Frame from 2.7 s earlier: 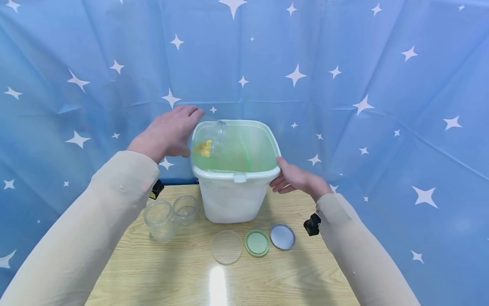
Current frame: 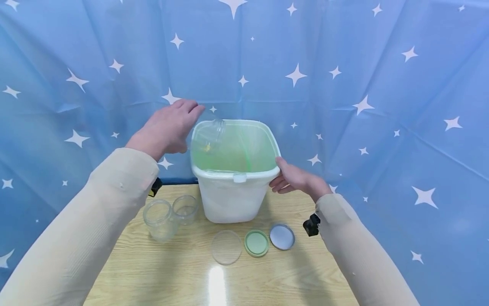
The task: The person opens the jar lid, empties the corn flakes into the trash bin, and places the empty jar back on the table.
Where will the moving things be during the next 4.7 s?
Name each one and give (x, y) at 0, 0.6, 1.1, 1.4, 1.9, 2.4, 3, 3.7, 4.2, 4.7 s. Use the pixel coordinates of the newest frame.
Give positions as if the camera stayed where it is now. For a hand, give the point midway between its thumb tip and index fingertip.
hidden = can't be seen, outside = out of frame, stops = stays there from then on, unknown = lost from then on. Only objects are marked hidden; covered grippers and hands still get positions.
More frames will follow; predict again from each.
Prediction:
large clear plastic jar: (205, 134) (208, 132) (206, 133) (200, 131) (190, 130) (179, 130) (153, 132) (126, 160) (118, 187) (119, 208)
left hand: (200, 127) (201, 124) (201, 127) (197, 127) (190, 128) (181, 131) (152, 134) (126, 163) (120, 191) (119, 210)

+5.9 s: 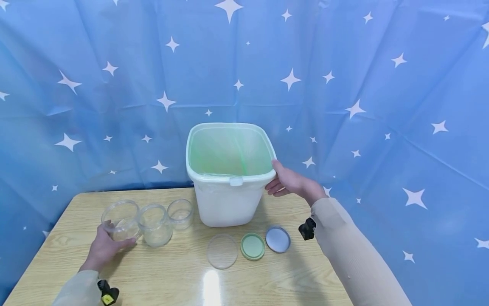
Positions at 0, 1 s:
left hand: (125, 229) (100, 218)

